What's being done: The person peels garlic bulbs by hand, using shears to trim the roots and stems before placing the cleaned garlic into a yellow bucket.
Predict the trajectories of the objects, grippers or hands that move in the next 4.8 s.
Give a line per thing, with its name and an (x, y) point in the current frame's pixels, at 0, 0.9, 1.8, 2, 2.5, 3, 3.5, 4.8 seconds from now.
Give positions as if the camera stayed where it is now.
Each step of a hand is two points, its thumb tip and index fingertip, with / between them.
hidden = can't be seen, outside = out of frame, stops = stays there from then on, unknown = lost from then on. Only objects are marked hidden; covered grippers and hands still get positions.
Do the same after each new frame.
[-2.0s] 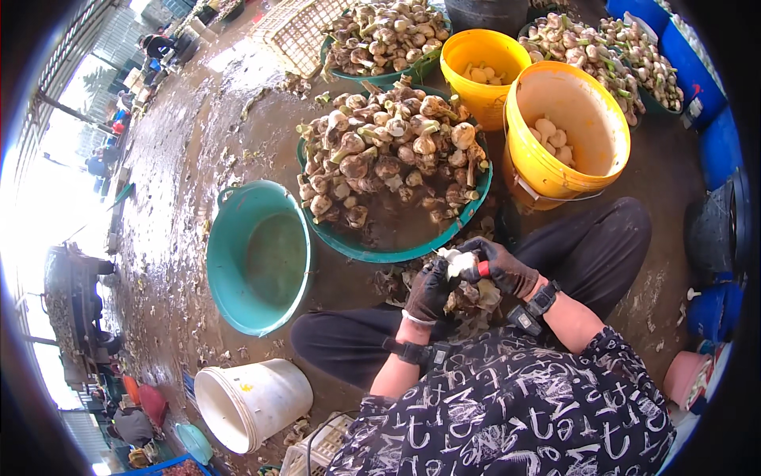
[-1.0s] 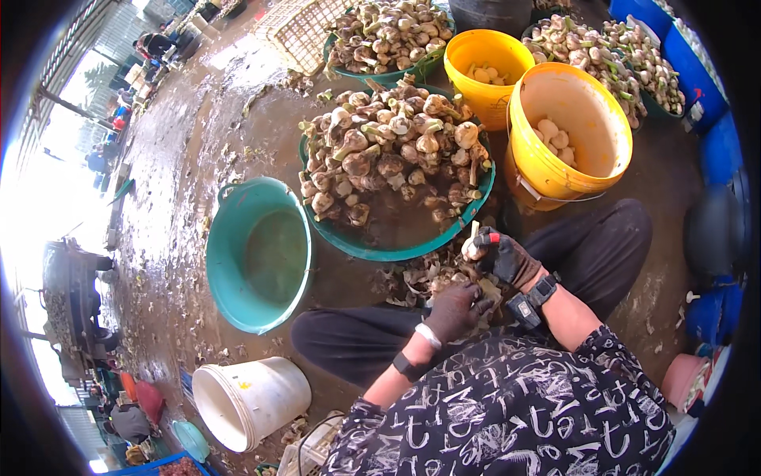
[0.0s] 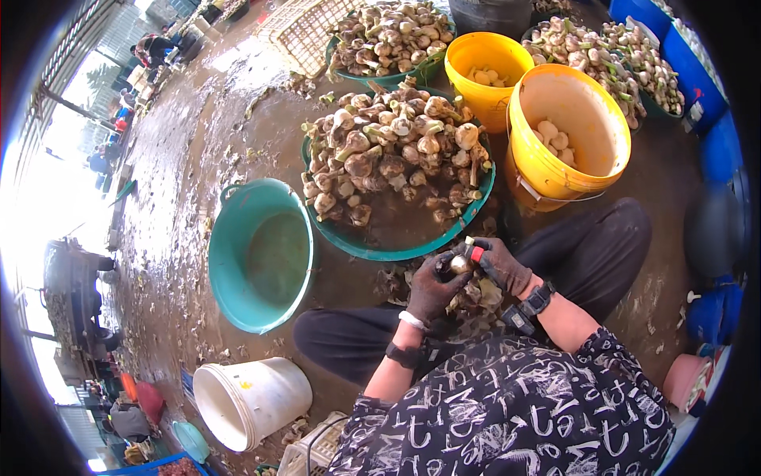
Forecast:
red-handled garlic shears: (476, 253) (471, 252) (483, 245) (477, 256) (502, 222) (510, 209) (483, 230) (479, 267)
garlic bulb: (459, 263) (456, 260) (454, 258) (454, 254) (473, 226) (480, 215) hidden hidden
garlic bulb: hidden hidden hidden hidden hidden hidden (462, 233) (455, 259)
left hand: (465, 270)/(453, 252) (467, 267)/(454, 243) (450, 252)/(460, 249) (455, 252)/(456, 246) (460, 277)/(448, 263) (441, 221)/(421, 210) (469, 232)/(460, 223) (437, 246)/(448, 240)
right hand: (466, 246)/(461, 248) (463, 247)/(460, 250) (468, 244)/(459, 240) (468, 251)/(460, 245) (489, 220)/(473, 215) (507, 204)/(492, 202) (473, 221)/(471, 230) (466, 268)/(454, 237)

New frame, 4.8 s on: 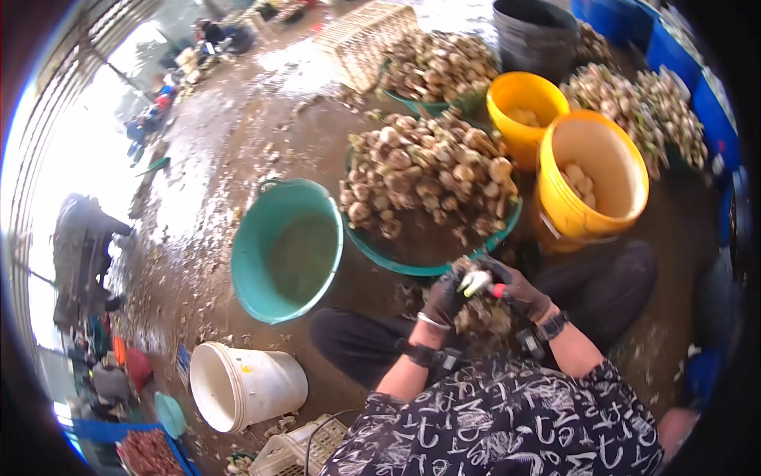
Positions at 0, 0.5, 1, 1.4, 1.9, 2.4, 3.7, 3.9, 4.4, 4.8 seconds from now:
red-handled garlic shears: (497, 290) (510, 259) (499, 265) (508, 260) (519, 184) (481, 275) (495, 294) (500, 298) (510, 266) (504, 269)
garlic bulb: (476, 281) (489, 266) (485, 276) (489, 264) (511, 152) hidden hidden hidden hidden hidden
garlic bulb: hidden hidden hidden hidden hidden (469, 270) (488, 285) (481, 281) (492, 277) (488, 281)
left hand: (461, 267)/(472, 263) (478, 319)/(482, 313) (476, 270)/(477, 270) (472, 287)/(468, 285) (465, 239)/(456, 236) (469, 258)/(469, 268) (477, 283)/(477, 274) (477, 280)/(481, 273) (478, 293)/(481, 291) (481, 279)/(479, 273)
right hand: (485, 289)/(478, 260) (506, 250)/(494, 250) (493, 261)/(483, 266) (487, 276)/(481, 264) (542, 181)/(518, 182) (481, 259)/(482, 252) (488, 289)/(485, 283) (488, 298)/(485, 268) (502, 259)/(498, 262) (497, 260)/(494, 267)

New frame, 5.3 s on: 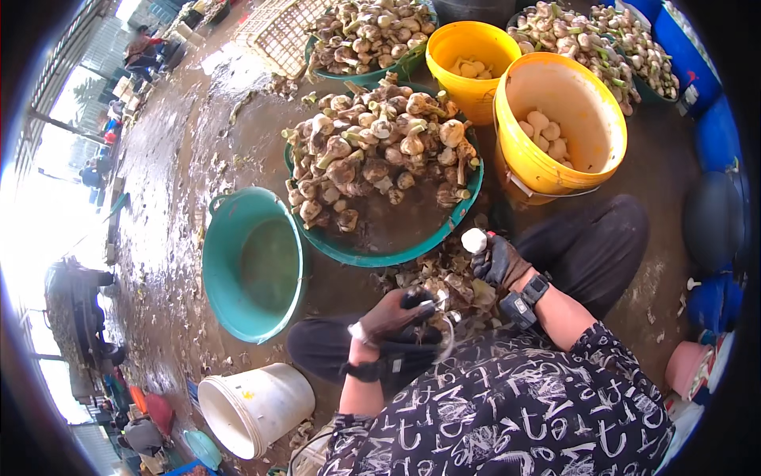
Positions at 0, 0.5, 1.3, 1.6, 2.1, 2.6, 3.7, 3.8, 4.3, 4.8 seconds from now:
red-handled garlic shears: (490, 236) (541, 140) (474, 243) (484, 236) (488, 266) (504, 225) (496, 234) (489, 244) (506, 209) (502, 228)
garlic bulb: (474, 240) (491, 73) hidden hidden hidden hidden hidden hidden hidden hidden
garlic bulb: hidden hidden (453, 247) (459, 245) (461, 250) (478, 230) (455, 254) (453, 247) (481, 224) (479, 240)
left hand: (431, 301)/(429, 293) (453, 198)/(436, 189) (464, 257)/(448, 234) (467, 261)/(460, 240) (441, 245)/(449, 241) (455, 301)/(454, 291) (453, 263)/(460, 250) (458, 262)/(460, 250) (457, 310)/(453, 296) (462, 256)/(460, 255)
right hand: (479, 228)/(474, 237) (523, 133)/(499, 136) (466, 236)/(468, 238) (480, 228)/(463, 239) (471, 263)/(461, 236) (491, 218)/(484, 215) (482, 230)/(467, 220) (480, 232)/(462, 225) (496, 210)/(487, 207) (494, 224)/(483, 224)

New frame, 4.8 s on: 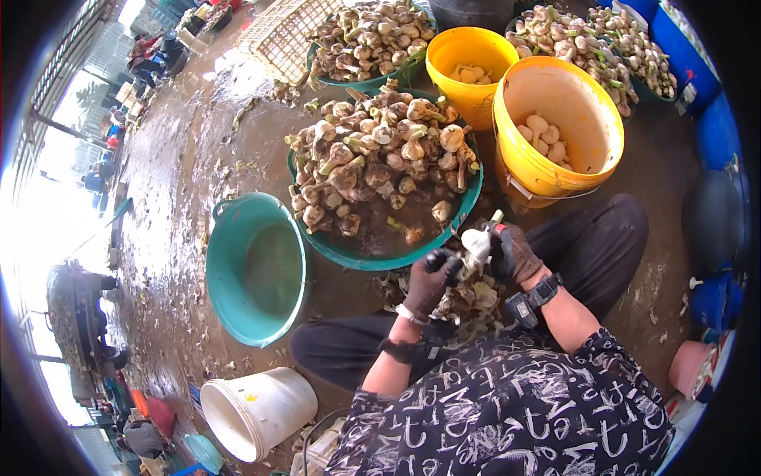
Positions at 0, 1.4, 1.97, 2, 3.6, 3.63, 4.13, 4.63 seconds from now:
red-handled garlic shears: (498, 230) (466, 258) (481, 246) (477, 247) (503, 217) (506, 213) (482, 236) (478, 250)
garlic bulb: (411, 236) (455, 268) (466, 261) (464, 265) (475, 235) (477, 232) hidden hidden
garlic bulb: hidden hidden hidden hidden (435, 217) (435, 217) (437, 215) (451, 251)
left hand: (460, 258)/(457, 257) (467, 278)/(450, 252) (462, 270)/(440, 237) (459, 269)/(436, 233) (436, 278)/(428, 273) (434, 266)/(423, 263) (450, 220)/(433, 216) (461, 258)/(456, 240)
right hand: (490, 226)/(480, 227) (460, 249)/(461, 257) (469, 242)/(454, 248) (469, 245)/(456, 249) (501, 209)/(489, 217) (506, 202)/(493, 209) (473, 231)/(475, 231) (467, 243)/(465, 245)

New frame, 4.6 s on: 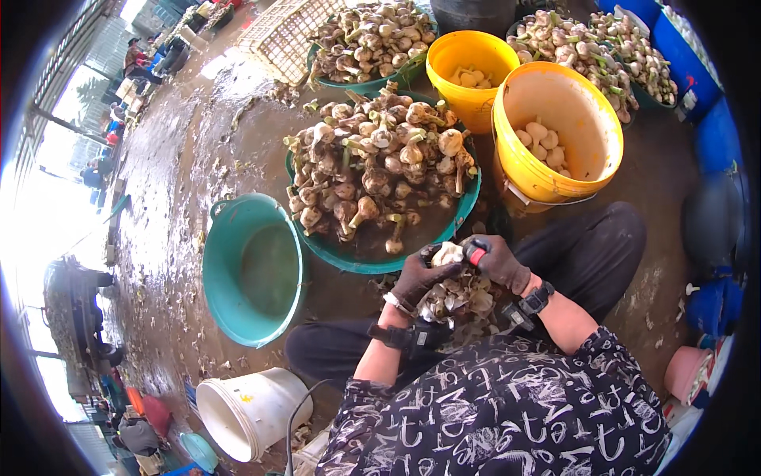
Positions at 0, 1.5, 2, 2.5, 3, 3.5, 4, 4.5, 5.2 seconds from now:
red-handled garlic shears: (476, 255) (459, 289) (494, 238) (501, 218) (476, 205) (461, 247) (473, 247) (474, 263) (494, 228)
garlic bulb: (448, 256) (437, 267) (469, 245) (474, 230) (486, 30) hidden hidden hidden hidden
garlic bulb: hidden hidden hidden (387, 244) (430, 225) (444, 258) (462, 261) (448, 263) (469, 241)
left hand: (458, 263)/(454, 245) (428, 257)/(437, 253) (413, 270)/(417, 262) (418, 244)/(400, 240) (440, 227)/(434, 221) (456, 267)/(439, 240) (455, 255)/(432, 231) (444, 272)/(442, 255) (454, 307)/(455, 305)
right hand: (465, 248)/(462, 249) (456, 281)/(451, 270) (479, 238)/(471, 243) (494, 212)/(482, 222) (470, 193)/(465, 195) (452, 241)/(455, 246) (468, 243)/(456, 250) (460, 260)/(445, 258) (485, 222)/(473, 228)

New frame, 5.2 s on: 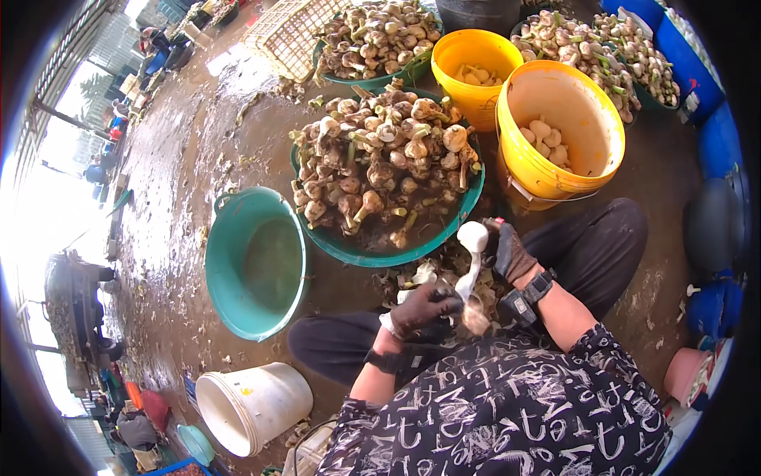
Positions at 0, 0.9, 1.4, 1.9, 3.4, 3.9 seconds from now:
red-handled garlic shears: (497, 224) (462, 236) (475, 240) (470, 262) (472, 230) (466, 249)
garlic bulb: hidden (441, 241) (450, 250) (449, 255) (545, 123) hidden
left hand: (457, 301)/(458, 300) (453, 249)/(435, 231) (463, 260)/(457, 241) (442, 256)/(443, 252) (394, 220)/(381, 217) (458, 262)/(443, 242)
right hand: (488, 218)/(476, 223) (454, 226)/(462, 237) (468, 229)/(458, 245) (457, 263)/(448, 247) (464, 211)/(454, 229) (454, 239)/(460, 245)

